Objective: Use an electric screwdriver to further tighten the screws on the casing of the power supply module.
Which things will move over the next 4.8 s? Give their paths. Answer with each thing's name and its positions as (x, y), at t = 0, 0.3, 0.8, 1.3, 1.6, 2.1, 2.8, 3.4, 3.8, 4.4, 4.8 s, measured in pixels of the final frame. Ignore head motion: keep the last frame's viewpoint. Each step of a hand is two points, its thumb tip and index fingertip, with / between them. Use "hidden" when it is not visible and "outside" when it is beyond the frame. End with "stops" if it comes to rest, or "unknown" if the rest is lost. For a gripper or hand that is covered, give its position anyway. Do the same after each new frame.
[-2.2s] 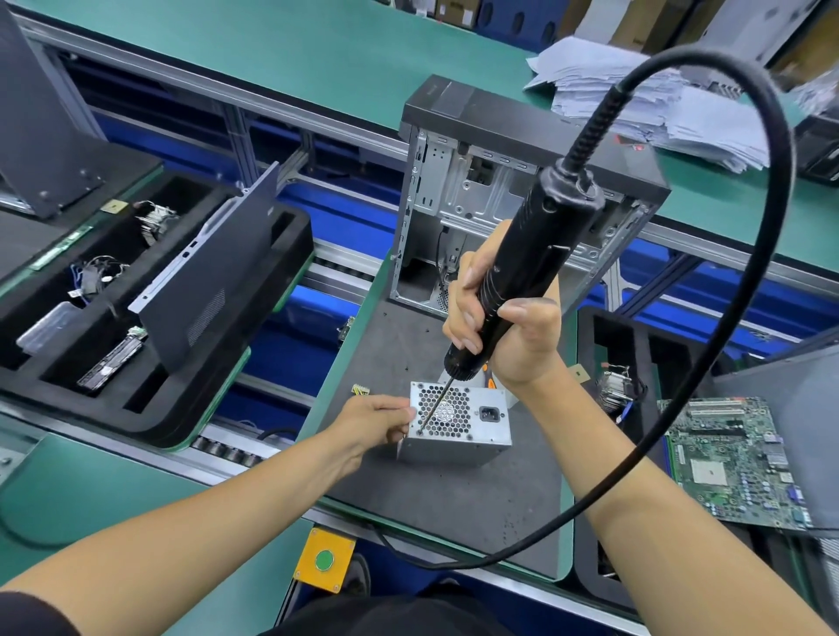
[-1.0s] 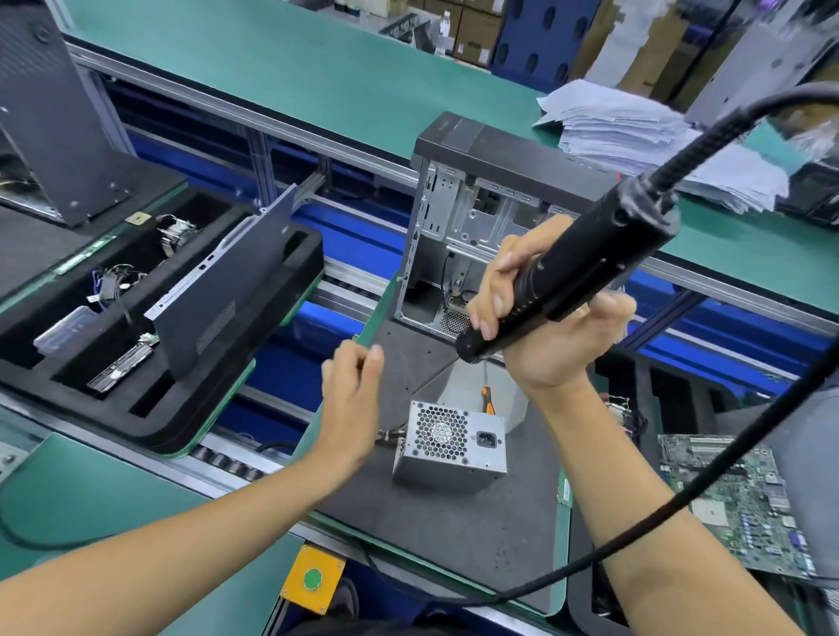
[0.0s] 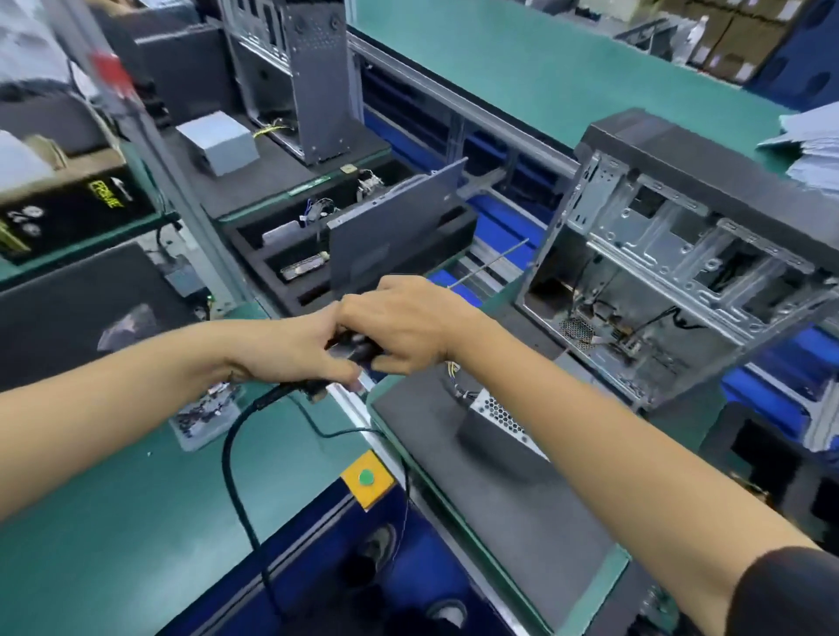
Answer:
black corded electric screwdriver: (357, 349) (230, 378) (77, 423) (95, 417) (104, 416) (121, 416) (115, 432) (135, 383) hidden hidden hidden
orange-handled manual screwdriver: (579, 405) (579, 405) (579, 405) (579, 405) (579, 405) (579, 405) (579, 405) (579, 405) (579, 405) (617, 365) (629, 353)
left hand: (360, 377)/(365, 340) (240, 412)/(248, 371) (74, 470)/(93, 418) (95, 457)/(99, 422) (97, 456)/(96, 428) (101, 462)/(98, 437) (97, 469)/(98, 450) (378, 354)/(379, 350) (545, 361)/(539, 358) (557, 395)/(558, 385) (553, 429)/(552, 422)
right hand: (374, 357)/(352, 326) (272, 369)/(239, 345) (282, 494)/(283, 467) (316, 555)/(311, 520) (316, 549)/(317, 518) (331, 524)/(335, 499) (333, 543)/(330, 516) (395, 371)/(396, 369) (598, 387)/(578, 383) (603, 361)/(605, 365) (616, 351)/(630, 350)

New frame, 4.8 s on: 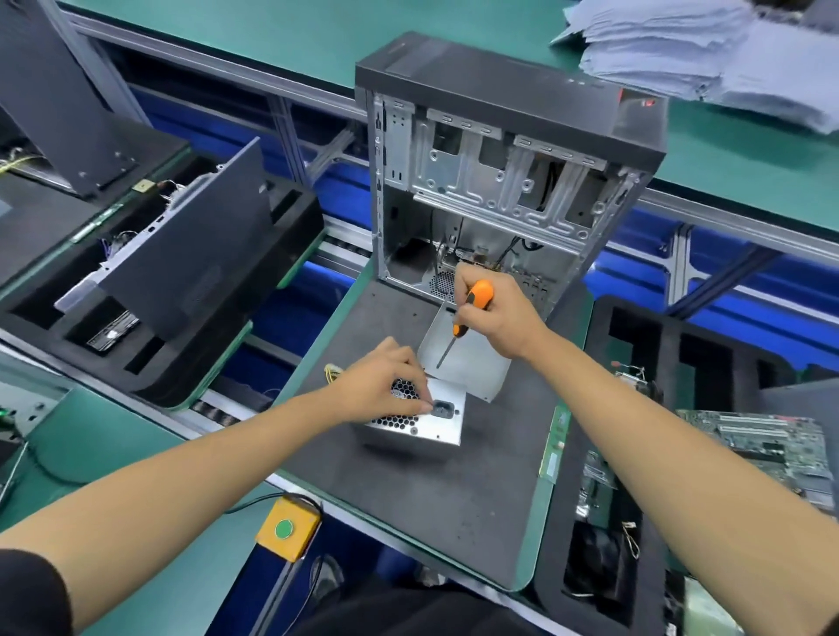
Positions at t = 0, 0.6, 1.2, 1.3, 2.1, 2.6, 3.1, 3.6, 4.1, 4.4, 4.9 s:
orange-handled manual screwdriver: (468, 312) (448, 330) (442, 337) (441, 337) (433, 350) (430, 356) (432, 365) (430, 364) (427, 368) (444, 361) (430, 377)
left hand: (433, 410)/(432, 402) (424, 399)/(429, 394) (430, 403)/(432, 398) (430, 403)/(430, 398) (431, 368)/(433, 374) (450, 384)/(420, 389) (450, 382)/(434, 385) (451, 381)/(423, 393) (452, 382)/(434, 379) (454, 382)/(410, 369) (448, 388)/(443, 381)
right hand: (456, 314)/(467, 308) (436, 334)/(446, 327) (430, 343)/(443, 335) (431, 345)/(442, 337) (424, 352)/(434, 342) (445, 350)/(427, 349) (446, 353)/(429, 354) (448, 352)/(432, 353) (431, 353)/(428, 351) (450, 351)/(438, 331) (420, 358)/(426, 346)

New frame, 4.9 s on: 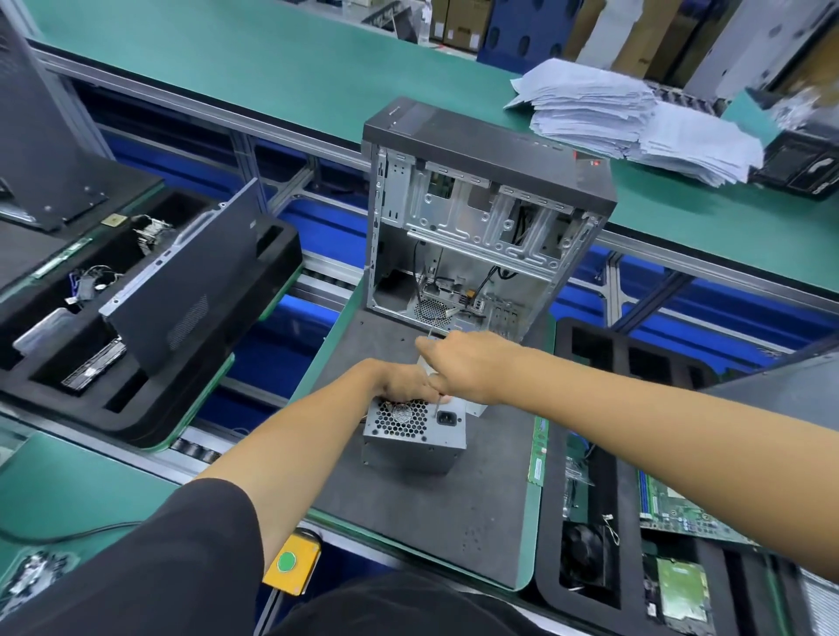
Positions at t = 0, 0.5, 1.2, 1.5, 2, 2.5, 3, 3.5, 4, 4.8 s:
orange-handled manual screwdriver: (443, 389) (448, 390) (448, 377) (442, 388) (444, 382) (438, 388) (441, 384) (441, 383) (458, 362) (453, 348)
left hand: (449, 403)/(439, 399) (452, 398)/(430, 406) (452, 394)/(425, 411) (453, 395)/(437, 396) (433, 425)/(423, 420) (434, 421)/(440, 394) (436, 422)/(440, 401) (435, 417)/(434, 396) (431, 418)/(425, 416) (432, 416)/(423, 413)
right hand: (434, 373)/(439, 362) (448, 370)/(453, 359) (461, 369)/(443, 351) (441, 374)/(442, 368) (445, 370)/(441, 366) (437, 381)/(428, 375) (441, 379)/(432, 375) (443, 373)/(431, 373) (462, 347)/(460, 339) (482, 356)/(452, 345)

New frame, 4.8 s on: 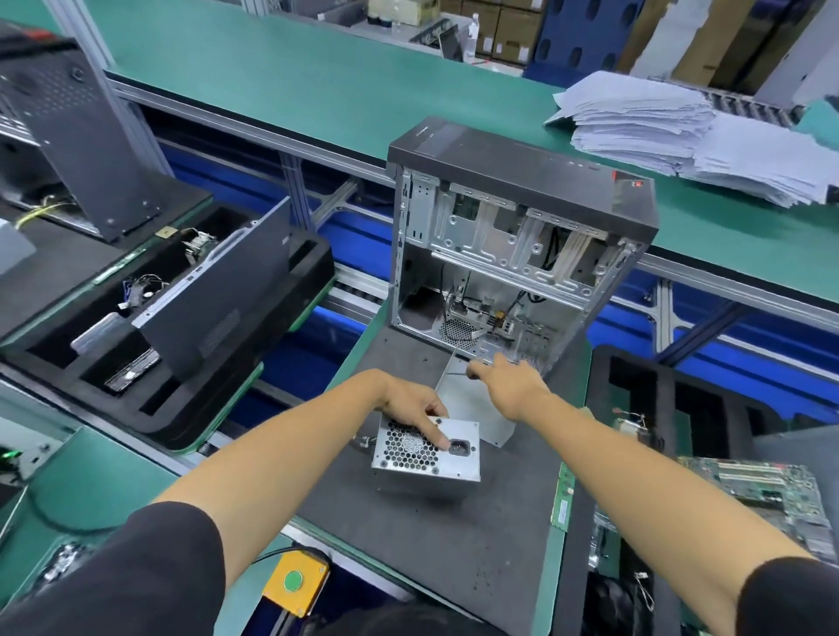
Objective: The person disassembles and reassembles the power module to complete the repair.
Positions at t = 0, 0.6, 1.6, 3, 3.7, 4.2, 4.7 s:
orange-handled manual screwdriver: (476, 374) (484, 403) (490, 400) (463, 384) (465, 396) (455, 413) (457, 399)
left hand: (447, 447)/(439, 441) (444, 448)/(449, 442) (441, 441)/(442, 436) (453, 423)/(455, 429) (454, 431)/(452, 433) (450, 446)/(450, 435) (453, 440)/(441, 436)
right hand: (506, 385)/(475, 370) (491, 421)/(477, 398) (490, 397)/(494, 397) (454, 373)/(470, 378) (475, 393)/(468, 403) (464, 407)/(444, 409) (456, 395)/(453, 392)

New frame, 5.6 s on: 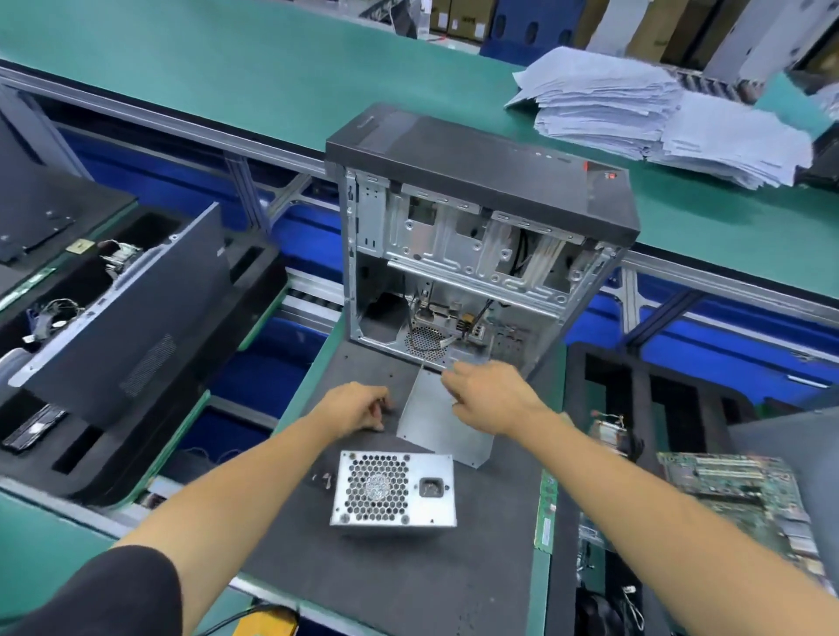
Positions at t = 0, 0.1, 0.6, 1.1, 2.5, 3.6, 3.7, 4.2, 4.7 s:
black corded electric screwdriver: hidden hidden hidden hidden outside outside outside (132, 563) (419, 458)
orange-handled manual screwdriver: (459, 374) (456, 378) (454, 435) (464, 450) hidden hidden hidden (465, 448) (465, 448)
left hand: (379, 428)/(385, 410) (377, 429)/(385, 414) (359, 434)/(361, 420) (361, 421)/(359, 417) outside outside outside (119, 489)/(115, 494) (335, 361)/(337, 360)
right hand: (461, 400)/(463, 396) (456, 404)/(453, 395) (454, 432)/(447, 425) (461, 436)/(453, 429) outside outside outside (133, 479)/(100, 500) (343, 418)/(366, 399)

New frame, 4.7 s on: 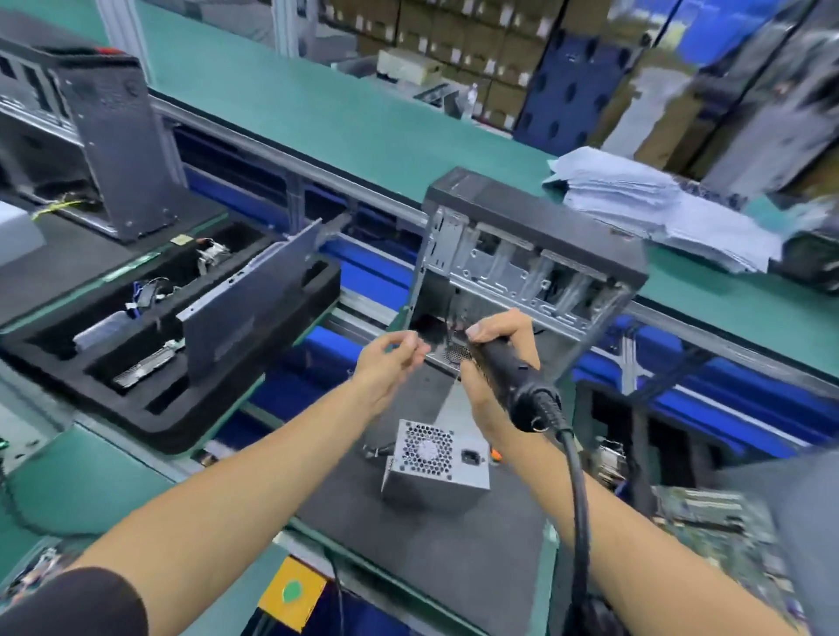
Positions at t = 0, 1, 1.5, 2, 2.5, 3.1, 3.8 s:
black corded electric screwdriver: (509, 374) (637, 340) (630, 330) (633, 322) (654, 313) (616, 323) (585, 317)
left hand: (414, 340)/(416, 339) (419, 369)/(424, 367) (411, 364)/(421, 368) (415, 367)/(428, 370) (411, 377)/(418, 375) (461, 439)/(468, 437) (452, 446)/(461, 443)
right hand: (462, 343)/(477, 334) (549, 345)/(578, 329) (543, 338)/(571, 322) (553, 312)/(576, 298) (569, 320)/(600, 302) (551, 337)/(568, 329) (527, 335)/(545, 321)

